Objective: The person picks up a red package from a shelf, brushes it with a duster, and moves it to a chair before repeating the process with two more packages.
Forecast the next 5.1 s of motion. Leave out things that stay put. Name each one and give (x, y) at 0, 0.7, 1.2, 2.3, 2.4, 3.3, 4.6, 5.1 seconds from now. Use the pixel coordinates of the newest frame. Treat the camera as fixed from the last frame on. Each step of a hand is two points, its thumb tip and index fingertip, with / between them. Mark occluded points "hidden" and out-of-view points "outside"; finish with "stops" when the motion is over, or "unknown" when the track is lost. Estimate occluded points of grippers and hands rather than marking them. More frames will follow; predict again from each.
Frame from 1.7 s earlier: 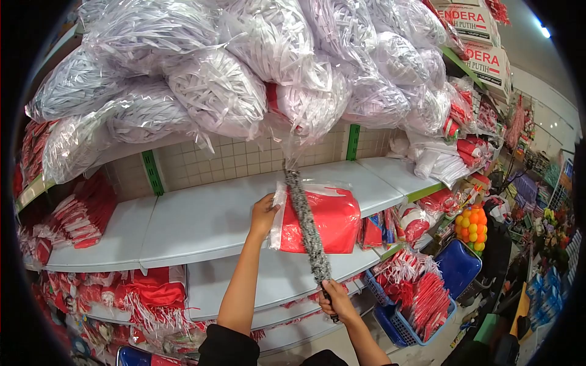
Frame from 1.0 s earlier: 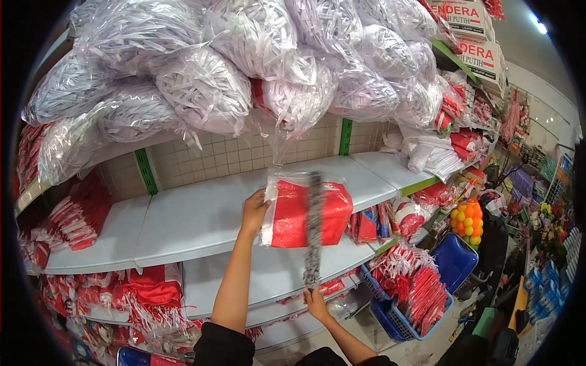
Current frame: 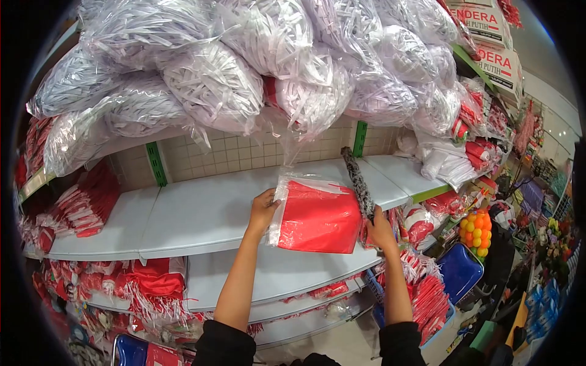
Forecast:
red cloth in plastic package: (316, 216) (303, 209) (278, 216) (89, 210) (84, 202) (83, 188) (85, 180) (85, 180)
red cloth in plastic package: (165, 357) (165, 357) (165, 357) (165, 357) (165, 357) (165, 357) outside outside
left hand: (281, 201)/(281, 190) (265, 188)/(268, 182) (209, 203)/(208, 198) (38, 211)/(48, 210) (36, 202)/(46, 201) (68, 201)/(62, 195) outside outside
right hand: (368, 219)/(376, 206) (316, 245)/(300, 217) (304, 216)/(302, 205) (86, 189)/(97, 168) (82, 177)/(92, 162) (75, 190)/(77, 180) outside/(160, 361) (175, 361)/(166, 347)

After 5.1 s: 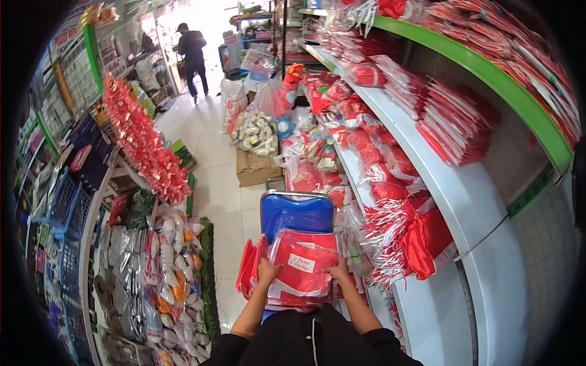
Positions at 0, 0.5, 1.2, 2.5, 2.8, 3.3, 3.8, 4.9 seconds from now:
red cloth in plastic package: (304, 263) (345, 236) (459, 357) outside outside outside outside outside
left hand: (281, 266)/(265, 259) (310, 235)/(316, 224) (453, 341)/(467, 329) (510, 360)/(513, 355) (510, 359)/(514, 353) stops
right hand: (325, 268)/(338, 256) (375, 256)/(384, 238) outside unknown

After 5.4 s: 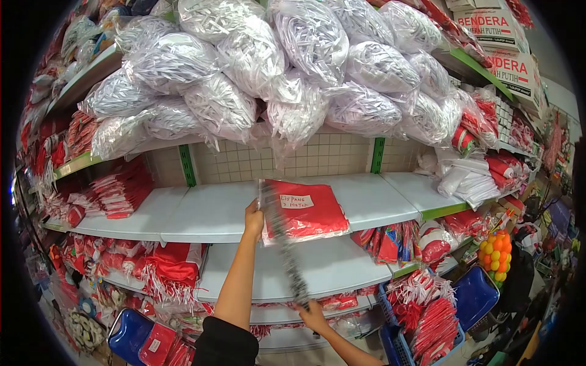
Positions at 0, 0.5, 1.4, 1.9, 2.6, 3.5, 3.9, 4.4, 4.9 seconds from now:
grey fluffy duster: (288, 256) (326, 246) (382, 258) (389, 261) (324, 261) (346, 233) (348, 241) (300, 253) (320, 236)
red cloth in plastic package: (304, 210) (300, 211) (312, 210) (337, 220) (318, 224) (310, 222) (310, 225) (311, 221) (305, 221)
left hand: (265, 204)/(263, 198) (263, 201)/(264, 198) (319, 213)/(302, 189) (355, 222)/(360, 214) (290, 202)/(291, 193) (288, 213)/(281, 194) (284, 212)/(279, 198) (272, 209)/(270, 198) (265, 208)/(267, 198)
right hand: (295, 305)/(300, 307) (323, 299)/(325, 295) (364, 308)/(366, 305) (367, 309)/(366, 316) (334, 313)/(336, 322) (336, 269)/(336, 287) (335, 283)/(334, 295) (320, 300)/(326, 296) (317, 284)/(321, 281)

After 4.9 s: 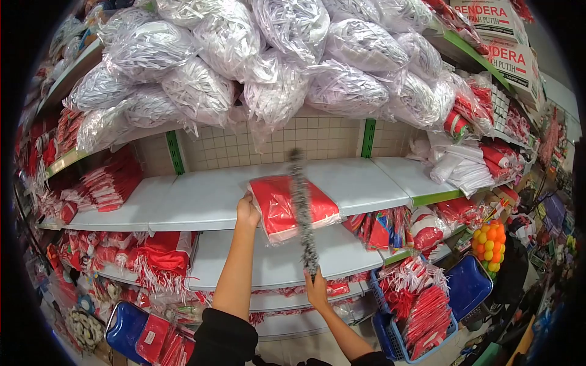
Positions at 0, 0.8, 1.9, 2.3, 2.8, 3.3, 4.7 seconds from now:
grey fluffy duster: (305, 221) (326, 211) (337, 179) (324, 179) stops
red cloth in plastic package: (292, 206) (288, 204) (295, 207) (300, 193) (303, 226) (250, 232) (106, 170)
left hand: (251, 193)/(254, 183) (248, 192)/(253, 181) (264, 196)/(251, 179) (294, 176)/(288, 152) (262, 191)/(263, 179) (201, 248)/(195, 223) (73, 177)/(78, 178)
right hand: (304, 271)/(309, 268) (310, 262)/(317, 257) (345, 197)/(359, 188) (313, 176)/(313, 168) (328, 225)/(312, 225) (263, 223)/(255, 226) (105, 158)/(108, 151)

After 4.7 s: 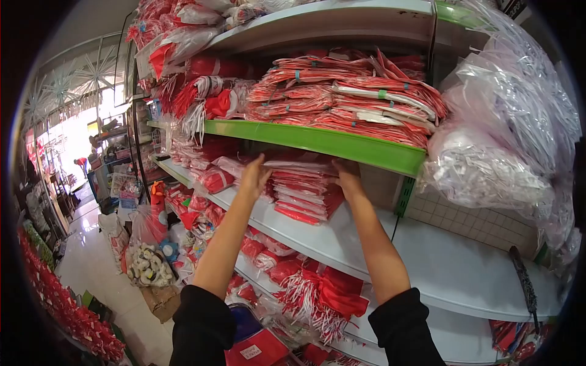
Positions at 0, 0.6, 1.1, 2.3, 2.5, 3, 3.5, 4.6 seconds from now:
grey fluffy duster: (526, 285) (526, 285) (526, 285) (526, 285) (526, 285) (526, 285) (526, 285) (502, 318)
red cloth in plastic package: (256, 351) (256, 351) (256, 351) (260, 359) (263, 351) (315, 332) (434, 327) (508, 300)
left hand: (260, 155)/(261, 158) (296, 178)/(288, 161) (259, 289)/(250, 276) outside outside/(243, 361) (277, 345)/(282, 335) (411, 322)/(411, 313) (507, 293)/(506, 288)
right hand: (334, 160)/(338, 153) (326, 180)/(331, 164) (289, 303)/(289, 297) (287, 349)/(290, 343) (294, 344)/(293, 339) (360, 344)/(363, 333) (468, 353)/(476, 340) (491, 360)/(484, 363)

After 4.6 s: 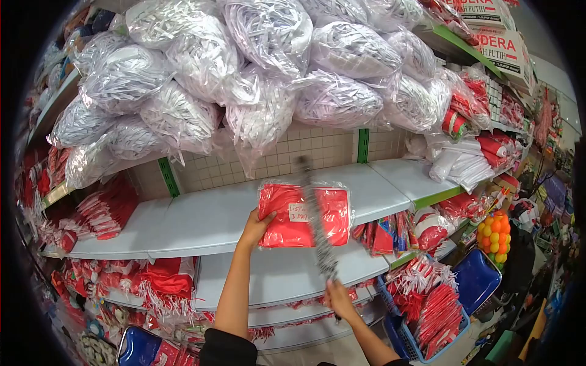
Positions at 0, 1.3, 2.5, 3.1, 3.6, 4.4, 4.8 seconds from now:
grey fluffy duster: (320, 233) (335, 240) (352, 238) (271, 244) (318, 244) (384, 241) (382, 246)
red cloth in plastic package: (304, 215) (304, 217) (303, 216) (301, 211) (299, 213) (310, 219) (319, 219)
left hand: (276, 212)/(276, 208) (276, 215)/(274, 208) (257, 202)/(269, 203) (251, 205)/(265, 204) (255, 201)/(269, 200) (316, 224)/(308, 201) (345, 219)/(341, 209)
right hand: (330, 280)/(330, 285) (345, 291)/(348, 301) (347, 283)/(342, 295) (296, 293)/(298, 301) (328, 297)/(330, 299) (373, 291)/(374, 289) (377, 301)/(375, 303)

